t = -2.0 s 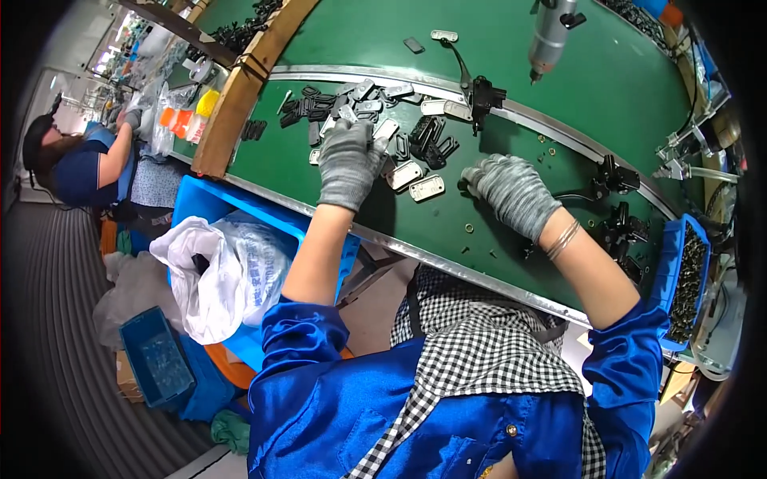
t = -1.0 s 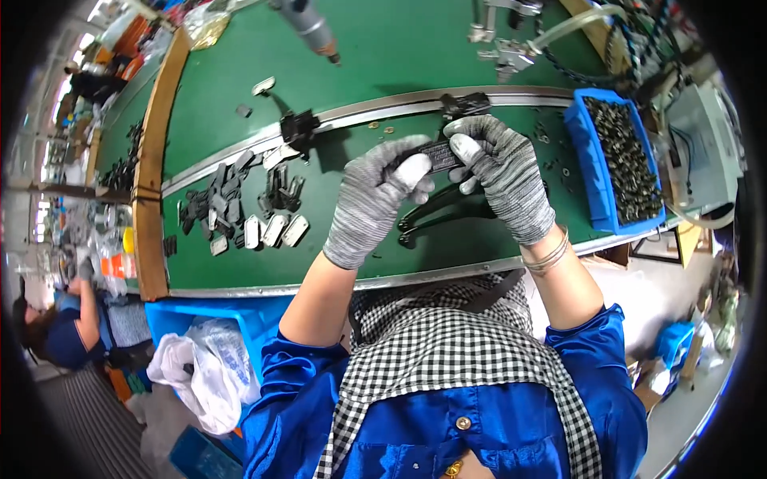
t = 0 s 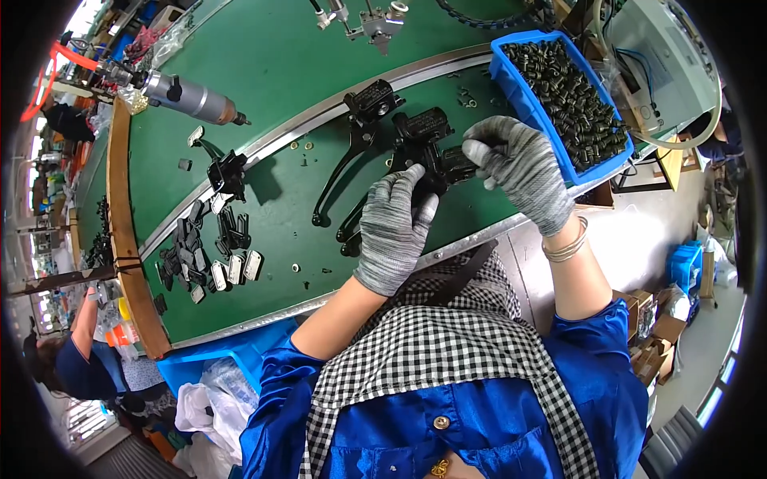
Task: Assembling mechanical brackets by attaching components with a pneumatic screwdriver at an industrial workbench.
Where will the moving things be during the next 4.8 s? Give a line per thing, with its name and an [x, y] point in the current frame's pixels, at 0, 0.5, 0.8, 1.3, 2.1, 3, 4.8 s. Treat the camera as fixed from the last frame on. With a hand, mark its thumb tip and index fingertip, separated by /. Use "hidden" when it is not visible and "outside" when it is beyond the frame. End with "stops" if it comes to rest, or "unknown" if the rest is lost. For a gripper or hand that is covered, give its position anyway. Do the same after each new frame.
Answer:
black rectangular cover plate: [459, 160] [451, 168] [454, 166] [445, 170] hidden hidden [456, 154]
black brake lever assembly: [434, 180] [431, 185] [429, 180] [425, 177] [432, 169] [437, 164] [439, 165]
yellow auto-feed screwdriver: [369, 14] [369, 14] [369, 14] outside outside outside [471, 31]
left hand: [430, 198]/[416, 168] [435, 207]/[412, 172] [454, 187]/[423, 150] [454, 182]/[432, 154] [456, 174]/[432, 143] [462, 173]/[439, 146] [459, 171]/[429, 144]
right hand: [470, 146]/[472, 139] [461, 159]/[461, 146] [465, 96]/[468, 78] outside outside outside outside

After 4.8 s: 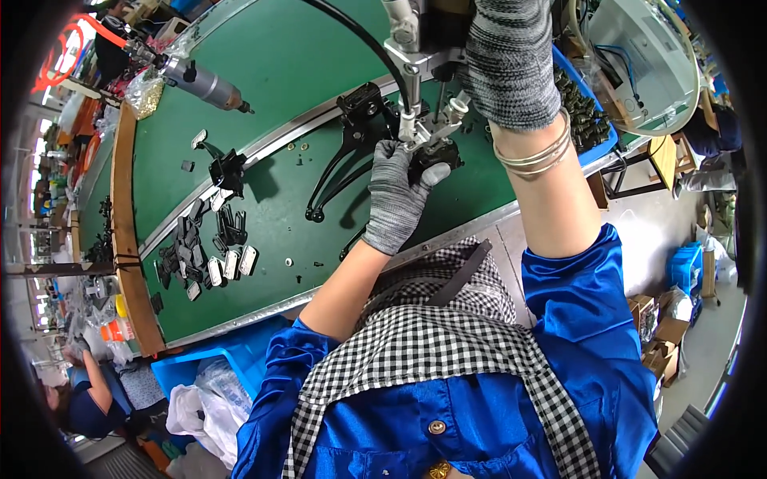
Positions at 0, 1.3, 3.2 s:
black brake lever assembly: [425, 163] [421, 165] [443, 173]
black brake lever assembly: [393, 125] hidden [386, 152]
yellow auto-feed screwdriver: [441, 30] [411, 52] hidden
left hand: [444, 167]/[416, 143] [448, 168]/[421, 138] [414, 161]/[383, 141]

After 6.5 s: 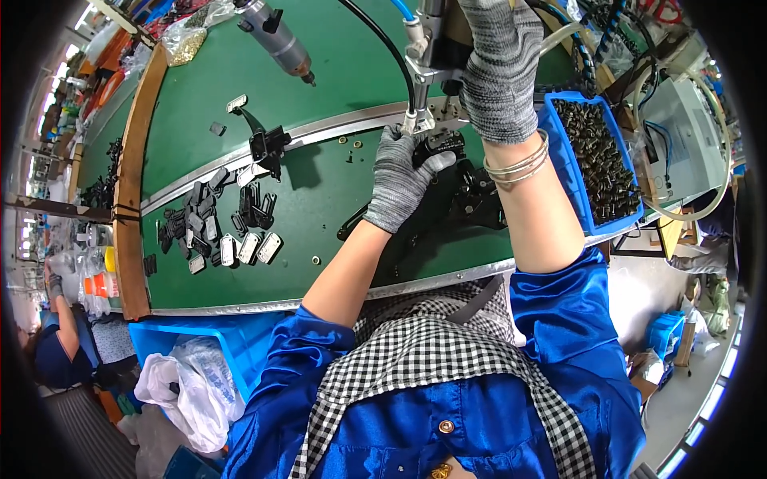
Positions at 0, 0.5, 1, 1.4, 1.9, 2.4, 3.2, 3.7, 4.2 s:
black rectangular cover plate: hidden hidden hidden [547, 201] [505, 194] [428, 181] [418, 171] stops
black brake lever assembly: [489, 208] [489, 208] [489, 208] [489, 208] [466, 197] [406, 194] [407, 179] stops
black brake lever assembly: [472, 182] [472, 182] [472, 182] [472, 182] [441, 168] [319, 164] stops
black brake lever assembly: [427, 152] [430, 150] [427, 152] [421, 159] [413, 137] [287, 158] stops
yellow auto-feed screwdriver: hidden hidden [494, 12] [472, 35] stops
silver pneumatic screwdriver: [276, 38] [276, 38] [276, 38] [276, 38] [276, 38] [276, 38] [296, 55] [396, 91] [394, 88]
left hand: [448, 157]/[427, 135] [451, 155]/[430, 130] [446, 162]/[424, 132] [433, 198]/[396, 141] [416, 202]/[384, 142] [388, 211]/[358, 173] [433, 185]/[408, 158] [431, 190]/[408, 171] [429, 189]/[404, 174]

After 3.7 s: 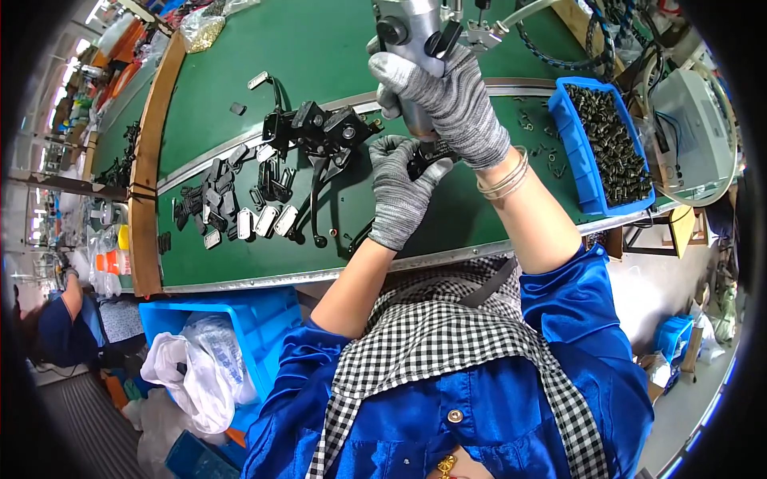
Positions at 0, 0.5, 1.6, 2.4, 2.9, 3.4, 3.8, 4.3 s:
black brake lever assembly: [419, 163] [423, 161] [419, 161] [414, 165] [353, 180] hidden hidden hidden
black brake lever assembly: [342, 137] [342, 137] [342, 137] [387, 141] [291, 154] hidden hidden hidden
black brake lever assembly: [312, 131] [312, 131] [312, 131] [357, 135] [257, 171] hidden hidden hidden
silver pneumatic screwdriver: [415, 60] [412, 60] [418, 30] [260, 27] stops
left hand: [448, 164]/[424, 146] [445, 164]/[421, 149] [448, 168]/[421, 138] [372, 201]/[356, 202] [285, 254]/[293, 228] [126, 139]/[125, 143] [136, 137]/[129, 143] [271, 112]/[283, 106]
right hand: [374, 80]/[366, 66] [374, 85]/[368, 64] [359, 69]/[369, 29] [431, 170]/[441, 130] [452, 203]/[452, 168] [462, 249]/[467, 247] [459, 271]/[458, 266] [435, 256]/[429, 238]

